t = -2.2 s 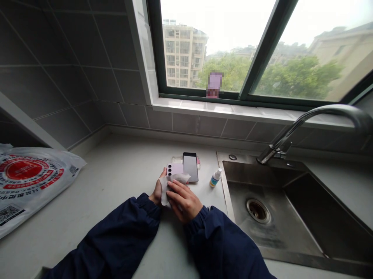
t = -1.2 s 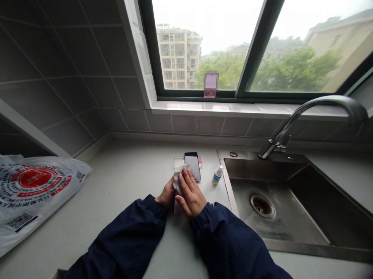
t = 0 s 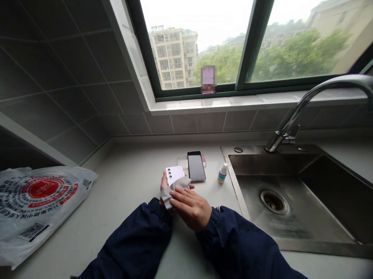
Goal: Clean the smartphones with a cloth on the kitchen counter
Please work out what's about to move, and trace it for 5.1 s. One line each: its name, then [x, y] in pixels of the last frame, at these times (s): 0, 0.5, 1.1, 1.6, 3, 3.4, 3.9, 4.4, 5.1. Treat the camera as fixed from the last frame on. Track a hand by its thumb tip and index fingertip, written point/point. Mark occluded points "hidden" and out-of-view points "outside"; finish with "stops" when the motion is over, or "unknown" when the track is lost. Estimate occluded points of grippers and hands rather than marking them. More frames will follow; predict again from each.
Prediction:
light grey cleaning cloth: [174, 190] [172, 192] [177, 186] [177, 185] [176, 185] [176, 188] [178, 188] [180, 186] [180, 184]
left hand: [167, 172]/[186, 176] [164, 173]/[180, 173] [158, 175]/[172, 171] [160, 175]/[175, 170] [160, 176]/[175, 171] [162, 174]/[177, 170] [163, 170]/[180, 168] stops
right hand: [177, 208]/[170, 200] [173, 213]/[167, 193] [177, 214]/[169, 190] [180, 214]/[171, 190] [182, 213]/[166, 194] [187, 213]/[174, 186] [184, 202]/[179, 181] [184, 199]/[181, 179] [184, 197]/[182, 179]

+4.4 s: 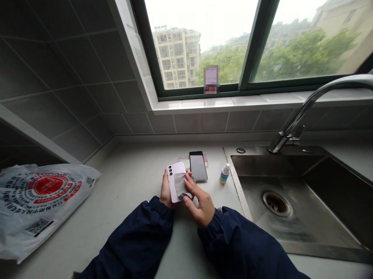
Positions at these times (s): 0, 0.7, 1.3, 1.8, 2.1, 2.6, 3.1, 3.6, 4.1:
light grey cleaning cloth: [181, 185] [182, 184] [183, 184] [180, 185] [182, 185] [181, 182] [184, 181] stops
right hand: [186, 198]/[182, 179] [186, 197]/[184, 178] [187, 194]/[186, 176] [186, 196]/[182, 181] [189, 191]/[185, 181] [186, 194]/[184, 178] stops

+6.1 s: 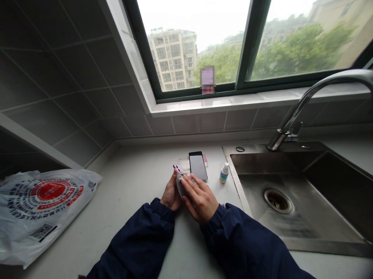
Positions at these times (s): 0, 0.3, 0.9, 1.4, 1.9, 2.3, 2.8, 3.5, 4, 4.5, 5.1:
light grey cleaning cloth: [181, 184] [182, 184] [182, 181] [183, 181] [195, 184] [191, 190] [194, 189] [197, 190] [196, 189] [198, 190] [199, 181]
left hand: [177, 170]/[187, 174] [180, 171]/[190, 174] [166, 166]/[176, 172] [172, 168]/[183, 174] [168, 168]/[179, 166] [167, 169]/[180, 162] [177, 170]/[187, 164] [181, 179]/[183, 164] [182, 181]/[178, 162] [184, 184]/[177, 161] [186, 183]/[179, 163]
right hand: [186, 196]/[181, 179] [188, 195]/[182, 177] [192, 191]/[182, 181] [191, 190]/[183, 181] [194, 182]/[195, 174] [191, 185]/[189, 180] [195, 181]/[193, 178] [197, 177]/[193, 179] [196, 177]/[193, 179] [196, 177]/[195, 179] [199, 175]/[197, 173]

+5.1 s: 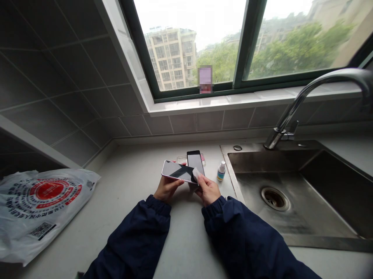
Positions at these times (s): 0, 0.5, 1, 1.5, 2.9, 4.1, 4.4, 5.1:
light pink smartphone: [180, 172] [179, 170] [170, 167] [178, 167] [181, 169] stops
light grey cleaning cloth: [196, 179] [195, 173] [186, 190] [184, 191] [195, 191] stops
left hand: [183, 181]/[176, 162] [179, 177]/[177, 161] [163, 164]/[175, 161] [173, 162]/[180, 165] [179, 167]/[175, 161] stops
right hand: [196, 174]/[194, 171] [196, 175]/[196, 168] [189, 187]/[185, 181] [187, 191]/[183, 185] [195, 185]/[199, 168] [193, 178]/[204, 163] [199, 174]/[206, 163] [203, 173]/[198, 168]

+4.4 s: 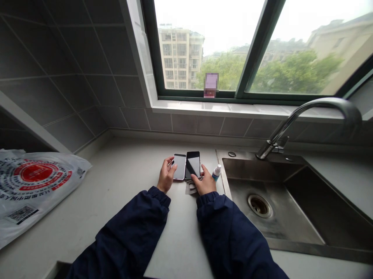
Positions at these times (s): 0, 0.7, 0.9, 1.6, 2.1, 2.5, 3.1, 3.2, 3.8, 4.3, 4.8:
light pink smartphone: [180, 167] [179, 166] [180, 156] stops
black smartphone: [193, 165] [191, 163] [188, 163] [172, 165] [177, 176] [178, 177] [179, 178] [178, 178] [179, 179] [177, 176] [176, 177]
light grey cleaning cloth: [191, 188] [189, 187] [187, 188] [185, 190] [193, 177] [194, 178] [195, 179] [195, 179] [195, 176] [191, 174] [191, 178]
left hand: [176, 164]/[175, 158] [176, 163]/[176, 158] [173, 162]/[174, 155] [161, 159]/[179, 158] [167, 169]/[186, 174] [169, 169]/[189, 174] [170, 169]/[189, 172] [170, 169]/[189, 174] [171, 170]/[189, 172] [168, 168]/[187, 174] [169, 167]/[188, 174]
right hand: [194, 174]/[202, 164] [199, 173]/[195, 169] [196, 174]/[192, 170] [186, 181]/[187, 171] [196, 175]/[195, 169] [194, 176]/[195, 175] [195, 176]/[196, 175] [196, 176]/[196, 174] [193, 178]/[192, 173] [192, 176]/[193, 170] [190, 177]/[190, 180]

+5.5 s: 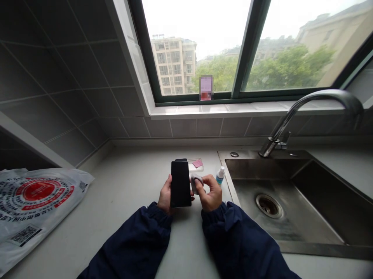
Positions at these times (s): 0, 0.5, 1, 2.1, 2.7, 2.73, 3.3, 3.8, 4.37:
black smartphone: [181, 183] [183, 183] [181, 184] [186, 187] [185, 189] stops
light grey cleaning cloth: [196, 184] [179, 193] [180, 189] [185, 177] [186, 182] [186, 182] [186, 186] [189, 188] [189, 189]
left hand: [172, 175]/[190, 178] [175, 176]/[197, 182] [169, 175]/[193, 178] [173, 176]/[189, 172] [175, 175]/[193, 174] stops
right hand: [198, 180]/[199, 185] [182, 200]/[173, 199] [181, 198]/[178, 188] [180, 198]/[180, 180] [190, 191]/[184, 183] [190, 191]/[183, 184] [184, 192]/[184, 182] [190, 187]/[189, 187] [189, 179]/[188, 180]

